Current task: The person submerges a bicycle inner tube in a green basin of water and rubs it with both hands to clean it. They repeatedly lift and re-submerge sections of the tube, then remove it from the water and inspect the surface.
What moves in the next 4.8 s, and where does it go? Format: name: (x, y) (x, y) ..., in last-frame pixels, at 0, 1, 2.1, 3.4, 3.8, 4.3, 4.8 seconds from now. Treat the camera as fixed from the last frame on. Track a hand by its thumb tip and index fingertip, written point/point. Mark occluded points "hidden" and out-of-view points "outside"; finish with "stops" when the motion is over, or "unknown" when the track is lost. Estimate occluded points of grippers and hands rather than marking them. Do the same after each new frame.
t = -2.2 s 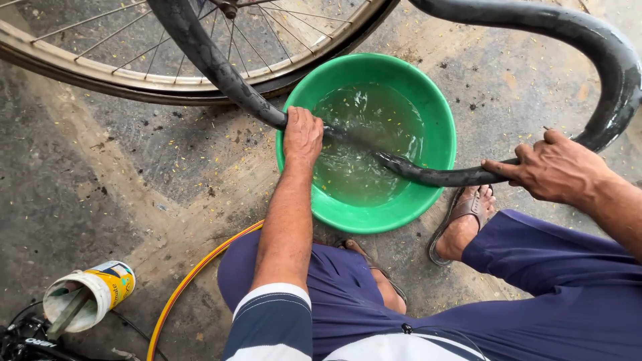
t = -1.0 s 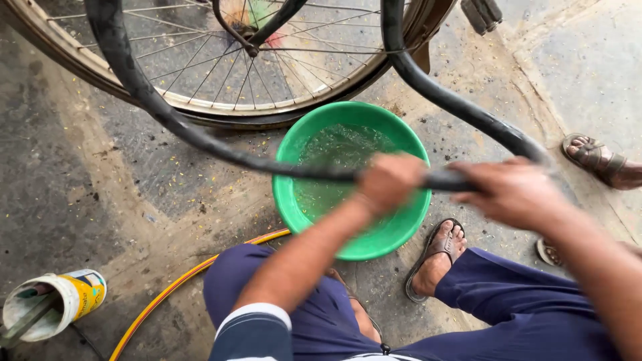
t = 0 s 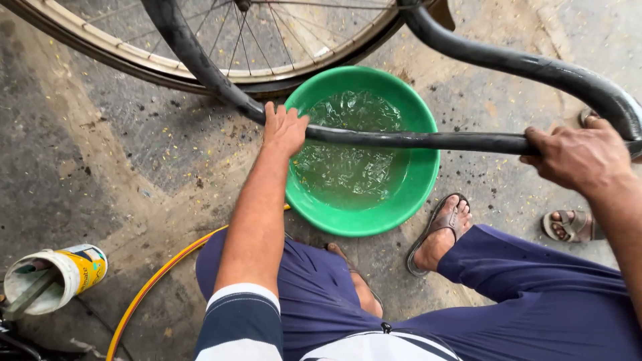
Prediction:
black bicycle inner tube: (391, 139) (372, 155) (371, 157) (357, 151) stops
right hand: (524, 159)/(546, 152) (470, 193)/(463, 170) (462, 189)/(436, 182) (397, 182)/(385, 173) stops

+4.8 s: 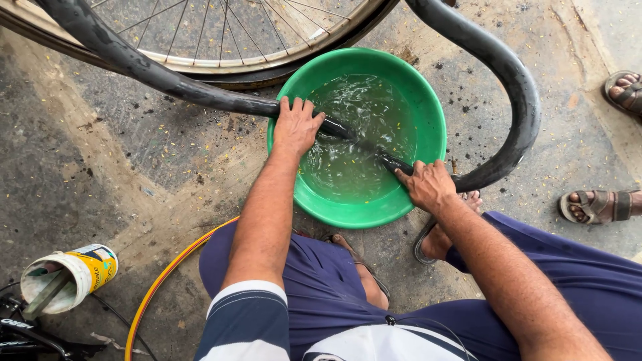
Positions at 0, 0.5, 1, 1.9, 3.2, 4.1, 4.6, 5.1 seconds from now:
black bicycle inner tube: (366, 146) (351, 144) (352, 144) (349, 143) (348, 137) (357, 144) (354, 142) (352, 139)
left hand: (313, 122)/(324, 113) (303, 119)/(316, 113) (310, 124)/(314, 116) (311, 128)/(316, 111) (309, 115)/(318, 102) (306, 126)/(313, 124) (305, 127)/(307, 125) (306, 127)/(305, 125)
right hand: (409, 181)/(396, 169) (388, 173)/(368, 159) (387, 174)/(375, 159) (386, 176)/(374, 158) (387, 175)/(373, 157) (418, 162)/(398, 143) (400, 159)/(387, 141) (400, 157)/(387, 139)

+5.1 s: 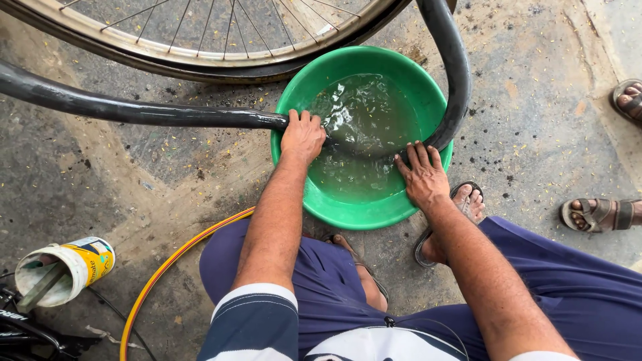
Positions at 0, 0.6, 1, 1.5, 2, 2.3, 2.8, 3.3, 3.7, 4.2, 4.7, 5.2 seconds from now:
black bicycle inner tube: (361, 152) (360, 154) (360, 155) (361, 153) (360, 152) (360, 154) (361, 153) (362, 149) (359, 145) (351, 43) outside outside
left hand: (314, 138)/(313, 135) (316, 138)/(314, 132) (317, 139)/(315, 133) (318, 140)/(314, 135) (317, 138)/(314, 133) (317, 140)/(314, 134) (318, 137)/(316, 131) (322, 132)/(317, 130) (332, 132)/(329, 120) (318, 9)/(317, 8) outside outside
right hand: (410, 174)/(397, 154) (411, 174)/(396, 154) (411, 175)/(396, 154) (409, 174)/(396, 154) (409, 171)/(394, 151) (409, 174)/(395, 153) (409, 173)/(395, 153) (410, 169)/(395, 148) (408, 168)/(394, 146) (414, 42)/(424, 17) outside outside

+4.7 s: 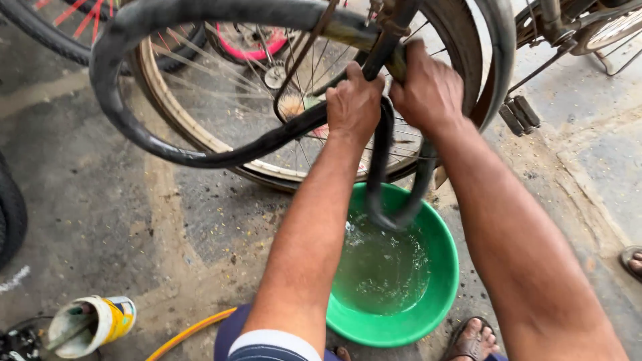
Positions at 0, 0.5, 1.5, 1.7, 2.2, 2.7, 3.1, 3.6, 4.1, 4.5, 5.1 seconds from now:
black bicycle inner tube: (306, 123) (317, 105) (337, 203) (358, 164) (409, 146) (293, 214) (193, 304) (385, 252) (383, 279) (374, 275) (370, 257)
left hand: (368, 89)/(375, 83) (371, 78)/(377, 72) (263, 140)/(260, 138) (314, 185)/(307, 166) (338, 165)/(338, 157) (30, 264)/(37, 238) (126, 305)/(165, 262) (291, 226)/(307, 188) (336, 238)/(323, 199) (336, 237)/(322, 201) (333, 211)/(323, 203)
right hand: (401, 85)/(415, 58) (513, 180)/(582, 176) (541, 226)/(538, 224) (559, 213)/(554, 208) outside (415, 264)/(422, 236) outside/(228, 279) (572, 344)/(535, 304) (548, 323)/(514, 301) (436, 336)/(416, 298) (412, 289)/(393, 278)

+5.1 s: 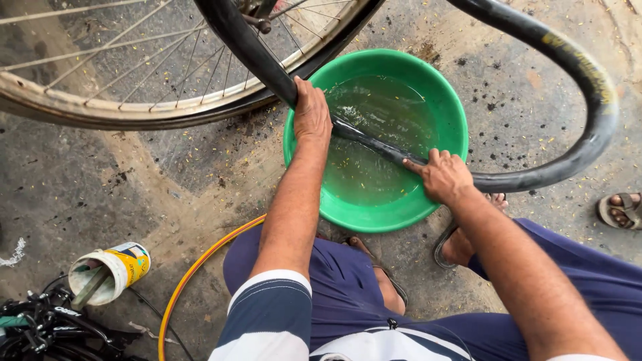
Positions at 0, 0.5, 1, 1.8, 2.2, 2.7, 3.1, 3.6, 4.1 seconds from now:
black bicycle inner tube: (373, 144) (374, 140) (374, 139) (374, 141) (374, 143) (374, 141) (375, 136) (386, 145) (390, 134)
left hand: (321, 100)/(306, 94) (320, 94)/(310, 89) (323, 93)/(314, 86) (325, 96)/(315, 88) (323, 96)/(315, 89) (325, 99)/(314, 90) (341, 113)/(319, 68) (356, 130)/(361, 124) (337, 112)/(334, 109)
right hand: (425, 169)/(403, 161) (417, 171)/(401, 162) (418, 170)/(401, 160) (419, 173)/(402, 161) (418, 175)/(403, 163) (419, 174)/(403, 162) (421, 166)/(401, 153) (433, 173)/(405, 155) (451, 171)/(427, 153)

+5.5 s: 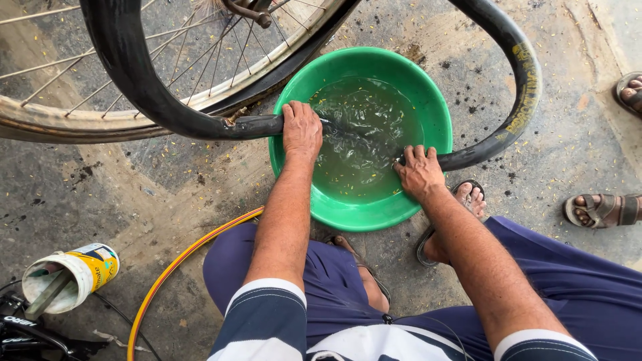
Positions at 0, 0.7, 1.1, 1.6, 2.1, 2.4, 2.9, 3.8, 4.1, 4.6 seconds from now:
black bicycle inner tube: (361, 139) (360, 138) (373, 131) (348, 136) (334, 138) (378, 136) (373, 141) (369, 145) (367, 143) (370, 149)
left hand: (313, 122)/(303, 108) (311, 121)/(303, 106) (313, 116)/(312, 107) (433, 135)/(434, 134) (411, 136)/(411, 138) (307, 103)/(305, 104) (328, 130)/(331, 128) (324, 132)/(323, 131) (320, 128)/(320, 123) (343, 139)/(350, 133)
right hand: (403, 169)/(395, 160) (402, 168)/(392, 158) (457, 157)/(423, 145) (450, 162)/(455, 134) (453, 165)/(442, 144) (479, 164)/(450, 149) (430, 176)/(413, 159) (416, 177)/(405, 164) (414, 175)/(403, 161) (419, 180)/(397, 161)

